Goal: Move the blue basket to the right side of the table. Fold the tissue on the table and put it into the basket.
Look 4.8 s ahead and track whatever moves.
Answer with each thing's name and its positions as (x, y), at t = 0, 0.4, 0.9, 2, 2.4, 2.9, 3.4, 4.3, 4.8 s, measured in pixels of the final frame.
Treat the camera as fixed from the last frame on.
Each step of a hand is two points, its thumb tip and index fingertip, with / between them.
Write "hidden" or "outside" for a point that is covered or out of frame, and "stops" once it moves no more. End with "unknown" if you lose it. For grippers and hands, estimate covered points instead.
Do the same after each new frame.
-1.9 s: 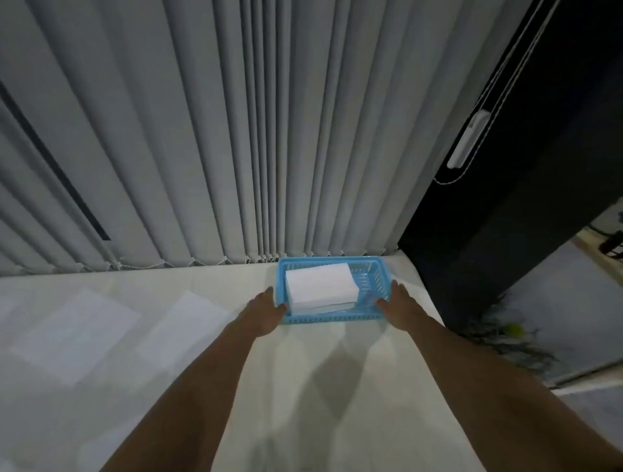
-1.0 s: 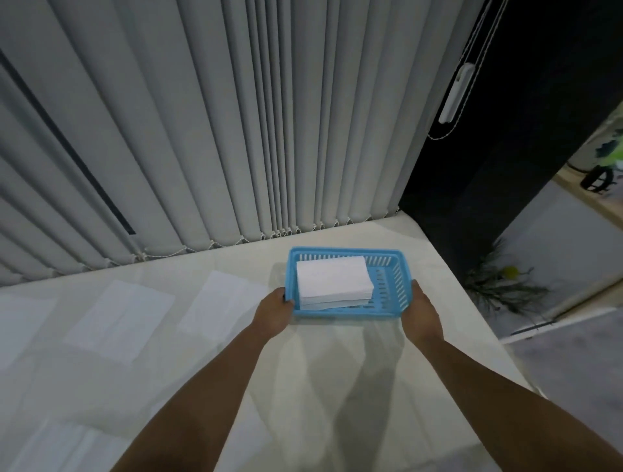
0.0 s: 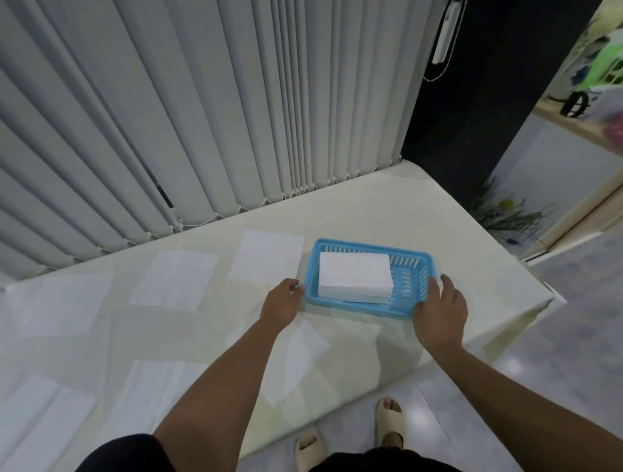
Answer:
white tissue: (284, 355) (284, 355) (286, 349) (280, 351) (272, 361) (275, 358) (284, 358) (279, 302) (308, 253)
left hand: (300, 285)/(297, 283) (240, 321)/(225, 307) (229, 342)/(230, 335) (259, 382)/(250, 379) (249, 363)/(248, 343) (244, 368)/(234, 346) (262, 347)/(258, 339) (261, 300)/(262, 296) (272, 245)/(273, 248)
right hand: (424, 308)/(432, 284) (325, 294)/(320, 283) (281, 295)/(270, 290) (304, 349)/(309, 345) (276, 357)/(275, 331) (285, 356)/(287, 320) (286, 359)/(290, 323) (286, 312)/(291, 321) (331, 269)/(338, 278)

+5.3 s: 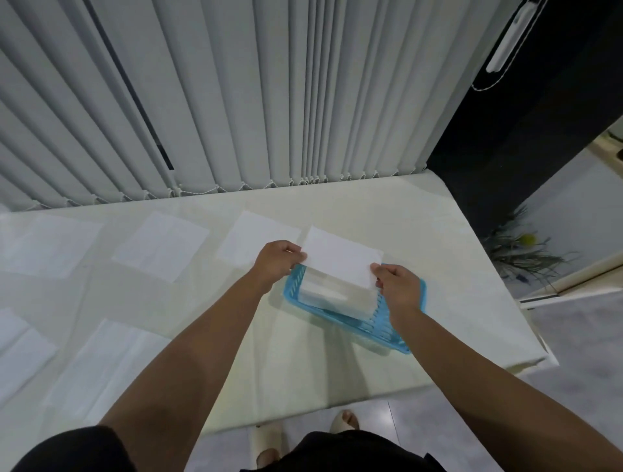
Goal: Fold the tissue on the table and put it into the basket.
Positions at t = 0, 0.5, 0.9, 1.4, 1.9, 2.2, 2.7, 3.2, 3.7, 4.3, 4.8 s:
white tissue: (341, 257) (341, 277) stops
white tissue: (105, 370) (105, 370) (105, 370) (105, 370) (105, 370) (105, 370) (105, 370) (105, 370) (105, 370) (105, 370) (121, 373)
left hand: (304, 253)/(301, 255) (306, 273)/(303, 275) (306, 274)/(304, 276) (306, 272)/(303, 276) (306, 274)/(302, 277) (304, 271)/(300, 267) (302, 271)/(301, 263) (309, 277)/(315, 260) (282, 285)/(287, 263) (133, 367)/(129, 349) (56, 399)/(43, 384)
right hand: (374, 266)/(374, 270) (374, 280)/(374, 284) (375, 283)/(376, 288) (377, 283)/(377, 288) (377, 285)/(379, 290) (383, 287)/(380, 286) (380, 296)/(379, 291) (362, 301)/(365, 284) (361, 297)/(361, 276) (232, 327)/(224, 308) (139, 332)/(139, 313)

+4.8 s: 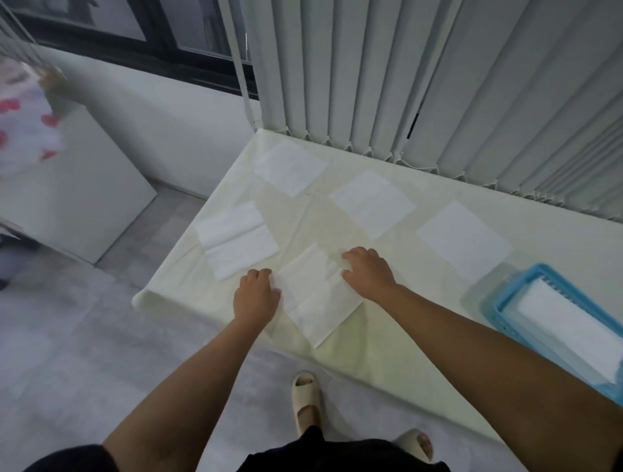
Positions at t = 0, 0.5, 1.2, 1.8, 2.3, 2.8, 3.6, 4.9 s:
white tissue: (316, 294) (318, 295) (330, 294) (326, 298) (333, 296) (357, 274) (473, 270) (576, 326)
left hand: (275, 288)/(267, 271) (272, 283)/(276, 276) (326, 307)/(317, 301) (301, 286)/(303, 283) (318, 276)/(316, 272) (340, 265)/(340, 266) (434, 243)/(430, 240) (528, 300)/(517, 302)
right hand: (345, 270)/(344, 254) (320, 257)/(313, 244) (362, 280)/(360, 287) (346, 293)/(350, 271) (362, 308)/(365, 287) (365, 309)/(374, 301) (499, 293)/(503, 309) outside/(622, 353)

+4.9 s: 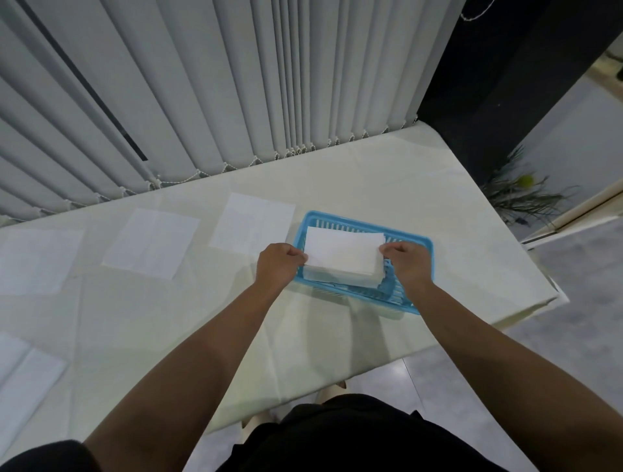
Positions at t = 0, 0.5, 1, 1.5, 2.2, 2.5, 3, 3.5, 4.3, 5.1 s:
left hand: (305, 254)/(302, 258) (305, 251)/(304, 259) (304, 253)/(305, 260) (295, 256)/(302, 263) (300, 249)/(305, 251) (299, 250)/(303, 248) (306, 250)/(305, 233) (291, 254)/(296, 231) (213, 240)/(201, 239) (197, 230)/(202, 223)
right hand: (382, 248)/(380, 249) (385, 248)/(383, 249) (389, 253)/(384, 252) (386, 265)/(385, 252) (373, 266)/(381, 250) (371, 266)/(381, 248) (370, 263)/(378, 245) (368, 255)/(371, 239) (256, 200)/(253, 197) (237, 201)/(229, 194)

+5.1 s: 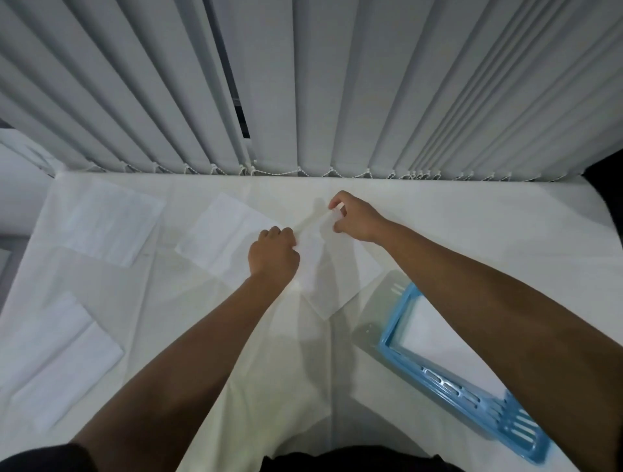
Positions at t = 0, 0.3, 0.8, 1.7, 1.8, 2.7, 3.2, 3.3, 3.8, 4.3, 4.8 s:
white tissue: (334, 265) (342, 276) (343, 281) (343, 247) (340, 240) (431, 290) (485, 332) (493, 341) (484, 365) (477, 363) (472, 363)
left hand: (285, 248)/(290, 239) (308, 262)/(309, 256) (315, 264)/(315, 259) (328, 254)/(325, 257) (331, 243)/(328, 244) (390, 252)/(385, 250) (424, 287)/(421, 290) (430, 296)/(431, 302) (423, 315)/(418, 322) (416, 316)/(408, 315) (413, 322)/(404, 309)
right hand: (337, 227)/(330, 214) (361, 235)/(352, 239) (371, 263)/(355, 253) (393, 260)/(388, 263) (380, 267)/(383, 287) (457, 307)/(463, 324) (509, 357)/(514, 368) (519, 364)/(522, 373) (518, 380)/(516, 386) (509, 379)/(514, 392) (506, 378)/(510, 379)

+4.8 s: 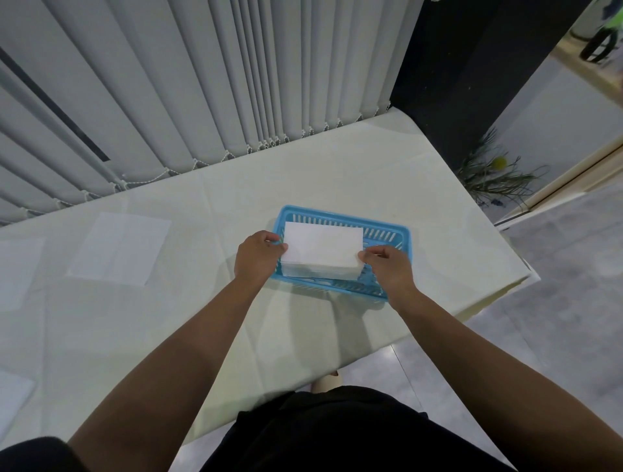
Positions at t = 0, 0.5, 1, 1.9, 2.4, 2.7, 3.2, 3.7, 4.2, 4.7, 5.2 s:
blue plastic basket: (340, 252) (340, 252) (340, 252) (311, 257) (221, 295) (191, 317) (185, 320) (194, 306) stops
white tissue: (322, 245) (322, 245) (323, 244) (292, 251) (190, 296) (147, 323) (136, 325) (136, 325) (136, 325) hidden hidden
creased white tissue: (13, 397) (13, 397) (13, 397) (13, 397) (13, 397) (13, 397) (13, 397) (13, 397) (10, 395) (49, 386) (30, 402)
left hand: (283, 241)/(277, 238) (278, 247)/(279, 240) (285, 247)/(290, 233) (235, 261)/(242, 250) (119, 328)/(133, 313) (69, 348)/(87, 326) (42, 378)/(44, 356) outside outside outside outside
right hand: (360, 251)/(364, 251) (366, 248)/(364, 243) (350, 257)/(351, 238) (354, 252)/(371, 240) (255, 285)/(276, 264) (212, 324)/(239, 299) (187, 354)/(217, 315) (57, 413)/(66, 363) outside outside outside

